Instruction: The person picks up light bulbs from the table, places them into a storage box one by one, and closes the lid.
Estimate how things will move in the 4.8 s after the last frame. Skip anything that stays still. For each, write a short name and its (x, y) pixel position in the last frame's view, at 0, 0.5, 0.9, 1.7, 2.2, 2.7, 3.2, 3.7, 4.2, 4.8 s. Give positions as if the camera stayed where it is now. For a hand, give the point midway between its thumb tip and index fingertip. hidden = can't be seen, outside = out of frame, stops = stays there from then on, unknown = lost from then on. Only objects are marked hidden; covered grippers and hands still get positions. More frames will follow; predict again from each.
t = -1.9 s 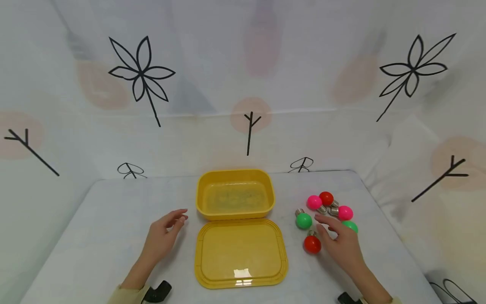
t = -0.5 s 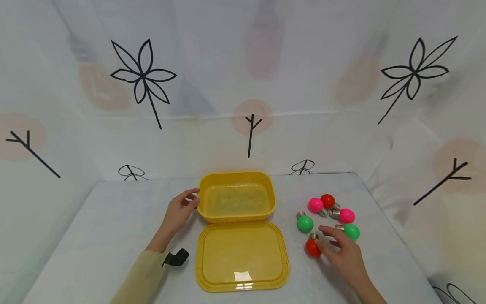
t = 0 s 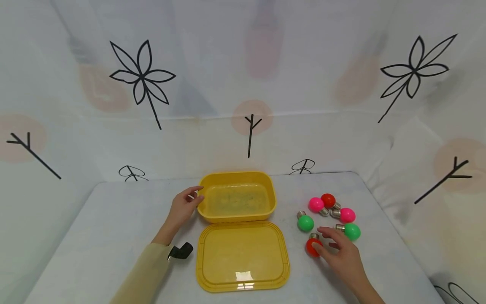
red light bulb: (314, 246) (314, 246) (314, 246) (314, 246) (316, 246) (321, 238) (315, 231) (305, 226) (299, 223) (289, 217)
right hand: (323, 238) (320, 240) (317, 246) (318, 249) (321, 248) (325, 240) (319, 231) (310, 227) (305, 224) (295, 218)

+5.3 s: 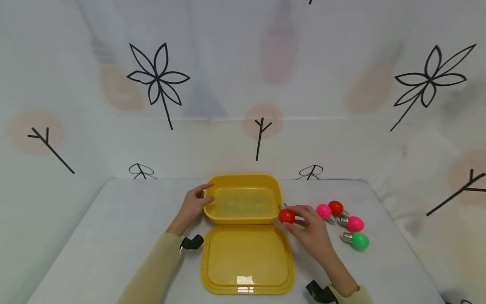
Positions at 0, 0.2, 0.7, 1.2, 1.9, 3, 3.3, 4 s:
red light bulb: (286, 215) (284, 213) (275, 206) (266, 200) (257, 195) (242, 190) (238, 189) (231, 192)
right hand: (292, 218) (289, 215) (281, 207) (272, 202) (262, 196) (248, 190) (243, 189) (240, 190)

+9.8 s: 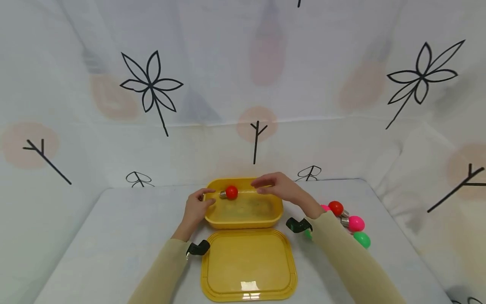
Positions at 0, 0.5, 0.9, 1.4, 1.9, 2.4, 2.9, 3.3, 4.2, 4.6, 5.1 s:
right hand: (261, 188) (274, 191) (287, 195) (303, 200) (314, 208) (317, 216) (316, 222) (316, 226) (317, 231) stops

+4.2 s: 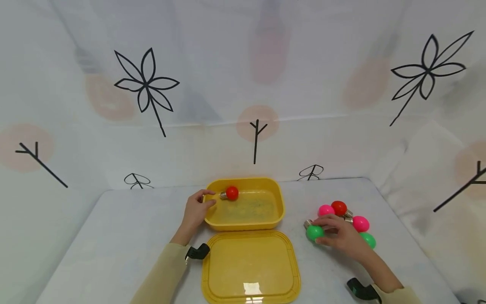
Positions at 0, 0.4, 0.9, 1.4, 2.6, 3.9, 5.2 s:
green light bulb: (314, 232) (313, 232) (313, 232) (313, 229) (307, 213) (289, 202) (270, 196)
right hand: (320, 232) (320, 232) (321, 233) (320, 230) (315, 213) (297, 202) (277, 197)

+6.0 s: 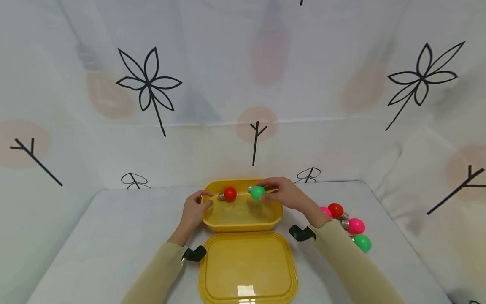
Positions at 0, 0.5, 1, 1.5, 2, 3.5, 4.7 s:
green light bulb: (257, 193) (251, 189) (246, 188) (246, 190) (247, 189) (246, 192) (247, 198)
right hand: (264, 192) (258, 188) (254, 186) (253, 188) (255, 188) (254, 192) (255, 193)

